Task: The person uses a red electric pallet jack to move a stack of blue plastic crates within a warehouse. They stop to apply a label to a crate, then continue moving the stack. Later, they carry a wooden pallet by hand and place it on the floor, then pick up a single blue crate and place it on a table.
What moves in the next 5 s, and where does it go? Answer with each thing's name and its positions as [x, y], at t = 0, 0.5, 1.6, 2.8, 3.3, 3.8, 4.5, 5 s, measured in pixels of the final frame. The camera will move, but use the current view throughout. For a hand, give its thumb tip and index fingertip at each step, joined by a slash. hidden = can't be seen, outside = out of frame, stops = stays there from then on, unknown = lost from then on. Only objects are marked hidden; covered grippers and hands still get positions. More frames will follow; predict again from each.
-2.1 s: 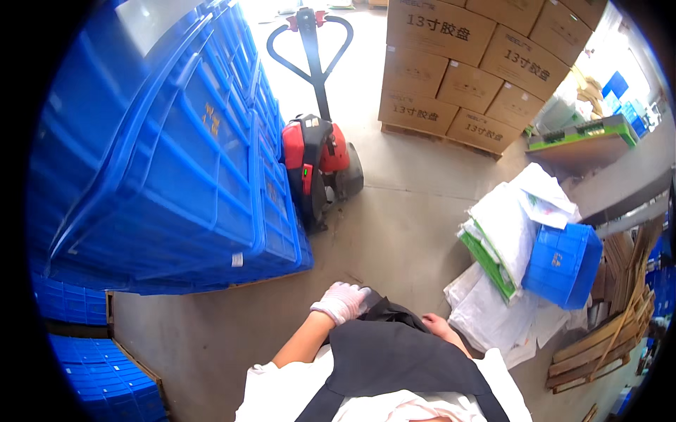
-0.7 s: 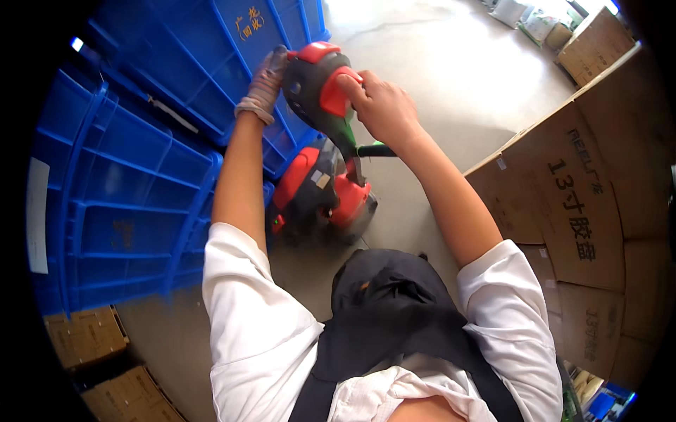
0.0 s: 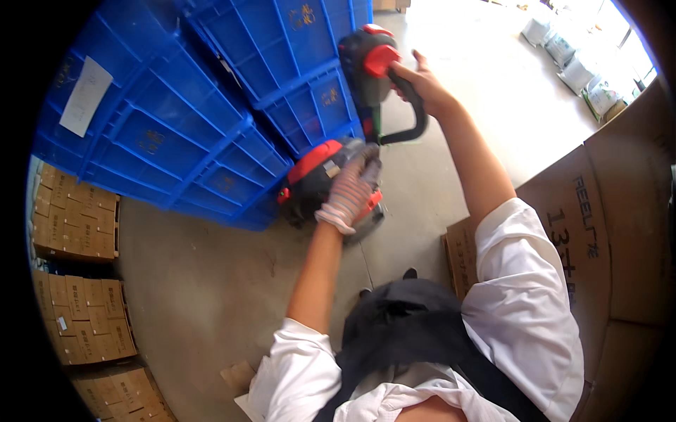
red electric pallet jack: [338, 181] [332, 180] [345, 201] [347, 198] [340, 200] stops
stack of blue plastic crates: [211, 105] [211, 105] [303, 49] [290, 190] [239, 159] [239, 214] [201, 110] [217, 108]
left hand: [378, 163]/[378, 149] [396, 122]/[369, 105] [501, 118]/[495, 119] [493, 267]/[490, 251] [443, 356]/[443, 340] [490, 322]/[479, 330] [490, 306]/[483, 315] [487, 307]/[479, 316]
right hand: [393, 66]/[415, 56] [350, 86]/[363, 68] [447, 51]/[445, 53] [501, 139]/[514, 146] [488, 275]/[500, 281] [509, 277]/[502, 275] [509, 267]/[503, 268] [506, 271]/[502, 271]

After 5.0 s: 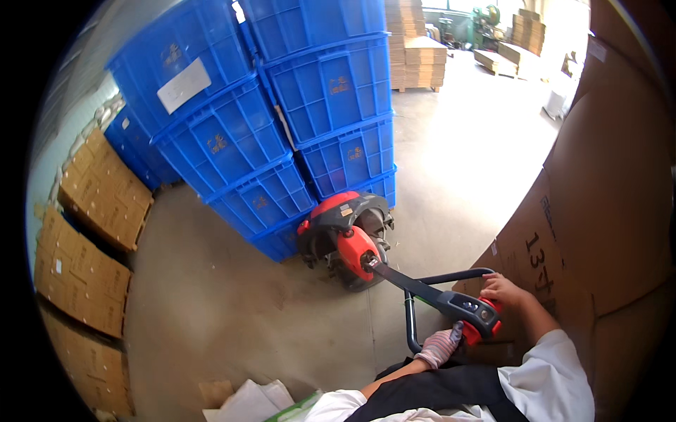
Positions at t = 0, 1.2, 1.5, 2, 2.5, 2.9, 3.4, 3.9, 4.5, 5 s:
red electric pallet jack: [353, 243] [371, 241] [373, 243] [373, 241] [377, 242] [373, 251] [352, 261] [327, 268] [294, 271] [264, 266]
stack of blue plastic crates: [277, 116] [328, 104] [331, 107] [339, 128] [346, 123] [321, 136] [272, 139] [257, 144] [244, 139] [237, 131]
left hand: [460, 325]/[456, 341] [424, 347]/[417, 359] [430, 332]/[426, 348] [440, 329]/[429, 336] [442, 336]/[432, 344] [432, 337]/[423, 342] [394, 352]/[390, 353] [357, 361]/[357, 361] [315, 355]/[317, 354] [282, 339]/[285, 338]
right hand: [483, 295]/[481, 298] [458, 322]/[463, 324] [462, 309]/[467, 309] [462, 306]/[462, 306] [475, 325]/[470, 313] [472, 330]/[475, 320] [439, 358]/[445, 347] [401, 376]/[412, 363] [355, 381]/[366, 373] [316, 374]/[326, 369]

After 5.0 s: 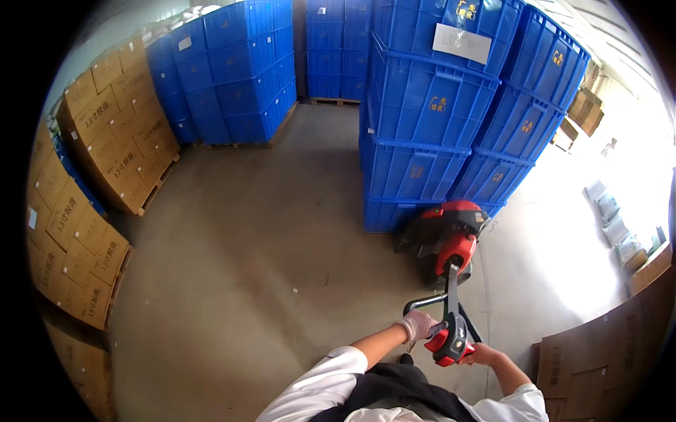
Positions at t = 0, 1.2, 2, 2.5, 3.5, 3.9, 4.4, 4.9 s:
red electric pallet jack: [452, 248] [448, 235] [456, 224] [445, 207] [442, 202] [433, 203] stops
stack of blue plastic crates: [470, 111] [460, 95] [458, 141] stops
small white label: [371, 131] [371, 131] [371, 131] [368, 127] [345, 118] [341, 122] [332, 117] [320, 104]
left hand: [435, 328]/[430, 328] [413, 254]/[403, 261] [394, 175]/[395, 175] [365, 122]/[363, 130] [343, 112]/[342, 114] [334, 96]/[337, 117] [336, 89]/[330, 109] [328, 81]/[317, 96]
right hand: [457, 365]/[461, 361] [426, 324]/[434, 328] [519, 232]/[506, 251] [556, 264]/[557, 261] [560, 248]/[561, 245] [536, 254]/[538, 261] [345, 107]/[343, 112] [323, 95]/[324, 97]

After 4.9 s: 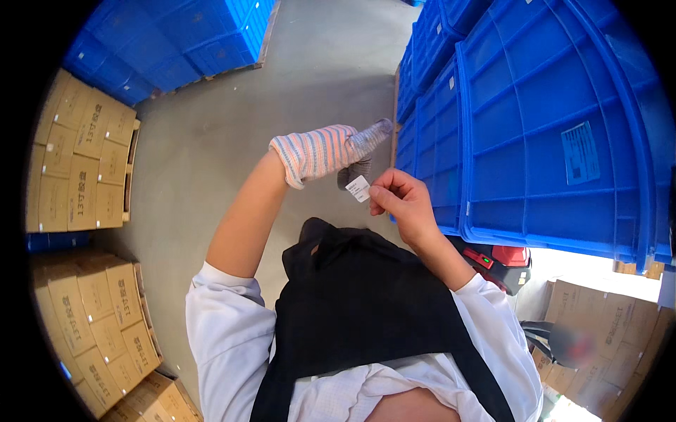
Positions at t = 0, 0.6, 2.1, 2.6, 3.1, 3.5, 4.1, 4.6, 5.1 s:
small white label: [359, 189] [312, 109] [387, 109] [406, 84] [481, 29] [528, 13] [536, 20] stops
left hand: [384, 133]/[350, 172] [348, 83]/[327, 100] [382, 116]/[389, 116] [397, 97]/[401, 91] [442, 22]/[450, 18] [469, 12]/[478, 9] stops
right hand: [372, 191]/[373, 193] [331, 126]/[332, 133] [383, 138]/[384, 132] [400, 104]/[404, 103] [479, 41]/[483, 44] [527, 14]/[528, 18] [537, 19]/[537, 24] stops

